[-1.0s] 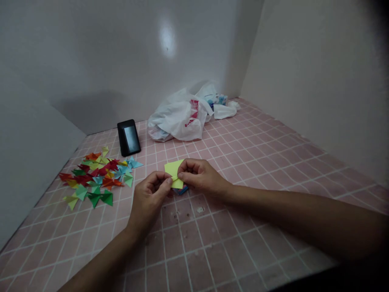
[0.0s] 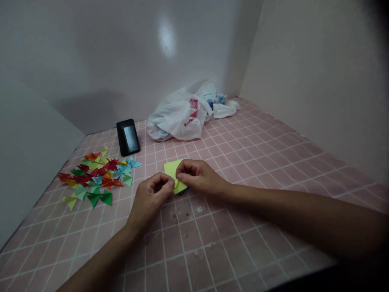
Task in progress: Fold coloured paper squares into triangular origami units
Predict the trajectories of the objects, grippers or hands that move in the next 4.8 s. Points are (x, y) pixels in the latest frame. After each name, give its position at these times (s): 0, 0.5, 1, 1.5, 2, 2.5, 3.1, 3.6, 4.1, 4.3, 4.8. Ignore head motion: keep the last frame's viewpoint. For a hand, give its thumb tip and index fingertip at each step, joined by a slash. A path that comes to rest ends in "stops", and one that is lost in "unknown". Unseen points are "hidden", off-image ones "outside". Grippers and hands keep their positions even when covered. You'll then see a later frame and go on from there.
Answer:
small folded yellow paper: (179, 186) (173, 176) (172, 175) (172, 174) (173, 176) (174, 175) (175, 176) (172, 175) (173, 176) stops
left hand: (175, 180)/(174, 187) (176, 179)/(170, 181) (170, 175)/(166, 175) (172, 177)/(167, 176) (174, 177)/(170, 179) (175, 179)/(170, 179) (178, 180)/(171, 181) (174, 178)/(167, 179) (174, 178)/(167, 178) (174, 178)/(168, 179) (177, 180)/(173, 180)

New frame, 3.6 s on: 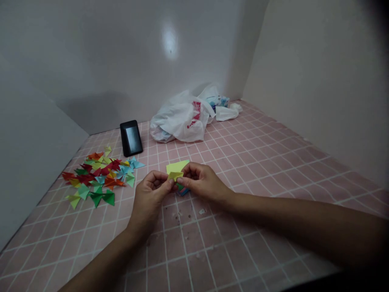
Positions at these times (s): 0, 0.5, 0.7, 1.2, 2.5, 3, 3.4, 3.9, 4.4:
small folded yellow paper: (175, 176) (176, 177) (176, 177) (176, 180) (177, 184) stops
left hand: (177, 179)/(170, 180) (177, 179)/(170, 180) (177, 180)/(170, 181) (180, 181)/(176, 182) (175, 181)/(171, 180) (177, 178)/(175, 178) (176, 178)/(175, 178) (175, 178)/(175, 176) (177, 179)/(177, 178)

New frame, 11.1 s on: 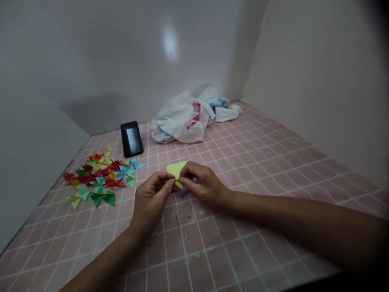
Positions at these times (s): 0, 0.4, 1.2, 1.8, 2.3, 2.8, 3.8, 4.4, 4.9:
left hand: (176, 180)/(175, 179) (178, 182)/(170, 173) (172, 177)/(166, 170) (176, 180)/(171, 171) (177, 182)/(169, 172) (171, 183)/(170, 176) (175, 181)/(174, 180) (171, 179)/(172, 191) (175, 179)/(174, 189)
right hand: (180, 180)/(184, 183) (181, 178)/(182, 182) (179, 176)/(178, 173) (178, 176)/(182, 177) (176, 179)/(181, 181) (177, 186)/(177, 181) (178, 182)/(180, 185) (176, 190)/(183, 196) (178, 180)/(182, 186)

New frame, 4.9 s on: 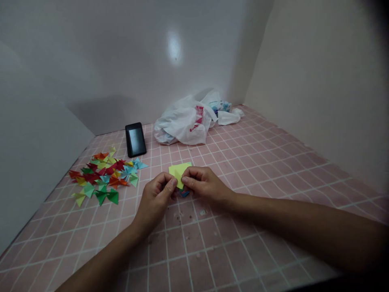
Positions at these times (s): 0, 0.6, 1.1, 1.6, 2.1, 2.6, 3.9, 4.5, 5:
small folded yellow paper: (177, 178) (176, 183) (176, 183) (180, 186) (186, 186) (190, 192) (188, 186) (185, 184) (185, 190)
left hand: (178, 179)/(177, 189) (175, 177)/(173, 185) (175, 178)/(174, 186) (181, 182)/(179, 192) (188, 189)/(183, 198) (193, 192)/(188, 199) (186, 186)/(183, 196) stops
right hand: (180, 180)/(185, 187) (178, 190)/(183, 190) (176, 188)/(184, 196) (182, 183)/(187, 193) (184, 182)/(191, 190) (189, 181)/(198, 193) (188, 184)/(192, 188) (187, 191)/(196, 198) (187, 191)/(192, 197)

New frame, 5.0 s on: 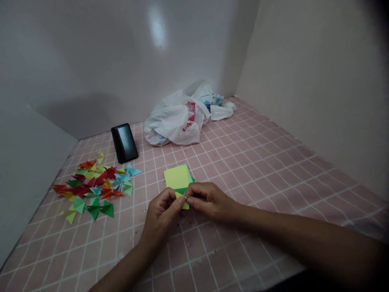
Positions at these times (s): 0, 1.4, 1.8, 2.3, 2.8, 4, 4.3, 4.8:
small folded yellow paper: (183, 200) (180, 194) (182, 195) (184, 196) (193, 212) (183, 194) (183, 197) (184, 199)
left hand: (186, 197)/(182, 207) (186, 196)/(181, 196) (185, 198)/(182, 200) (183, 196)/(184, 206) (193, 208)/(188, 221) (181, 198)/(184, 199) (182, 198)/(186, 201) (184, 199)/(186, 203)
right hand: (185, 200)/(191, 206) (189, 196)/(191, 197) (188, 198)/(189, 195) (188, 200)/(192, 207) (189, 200)/(200, 213) (190, 193)/(188, 199) (187, 199)/(188, 200) (188, 197)/(187, 202)

